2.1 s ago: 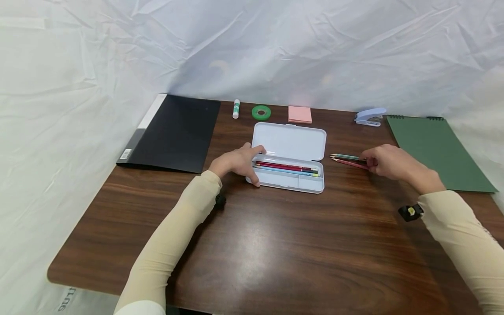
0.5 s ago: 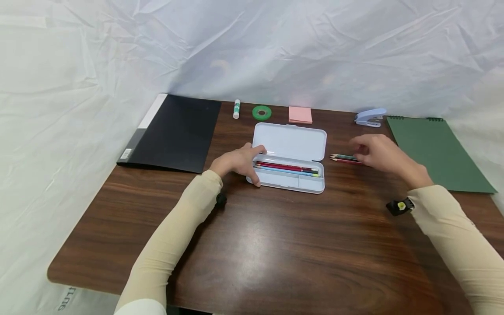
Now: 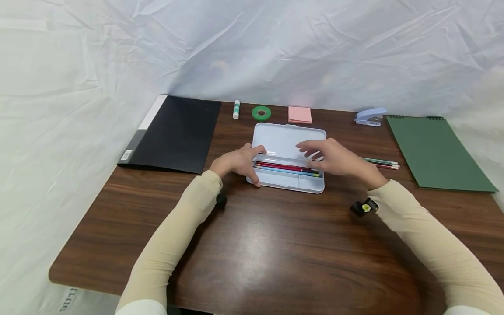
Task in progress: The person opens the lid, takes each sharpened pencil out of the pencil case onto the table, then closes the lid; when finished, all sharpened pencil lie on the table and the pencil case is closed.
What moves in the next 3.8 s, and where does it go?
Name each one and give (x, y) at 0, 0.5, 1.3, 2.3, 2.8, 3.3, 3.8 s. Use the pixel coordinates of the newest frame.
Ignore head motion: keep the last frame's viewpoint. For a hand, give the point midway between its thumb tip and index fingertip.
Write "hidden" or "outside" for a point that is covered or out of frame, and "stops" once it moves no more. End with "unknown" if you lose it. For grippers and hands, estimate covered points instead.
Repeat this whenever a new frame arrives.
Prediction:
red pencil with white eraser: (287, 167) (287, 167) (287, 167) (288, 169) (287, 169) (294, 164) (309, 162)
right hand: (305, 156) (286, 167) (281, 167) (281, 170) (282, 168) (287, 162) (304, 160)

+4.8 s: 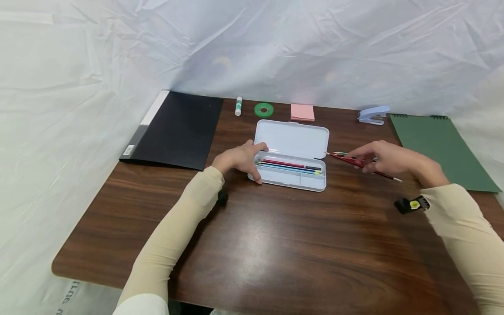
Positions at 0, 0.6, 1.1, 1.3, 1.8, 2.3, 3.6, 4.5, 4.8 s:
red pencil with white eraser: (363, 166) (362, 167) (361, 168) (361, 167) (365, 165) (366, 163) (374, 167) stops
right hand: (358, 165) (365, 165) (365, 167) (368, 166) (377, 164) (379, 160) (312, 159) (289, 164) (288, 165)

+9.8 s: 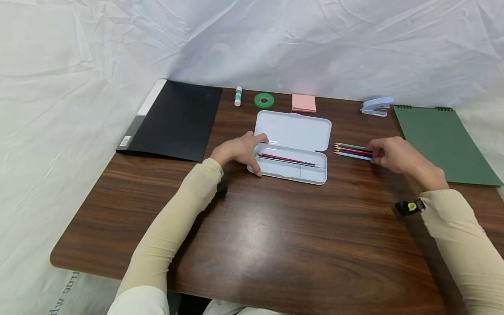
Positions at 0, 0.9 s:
right hand: (374, 155) (359, 144)

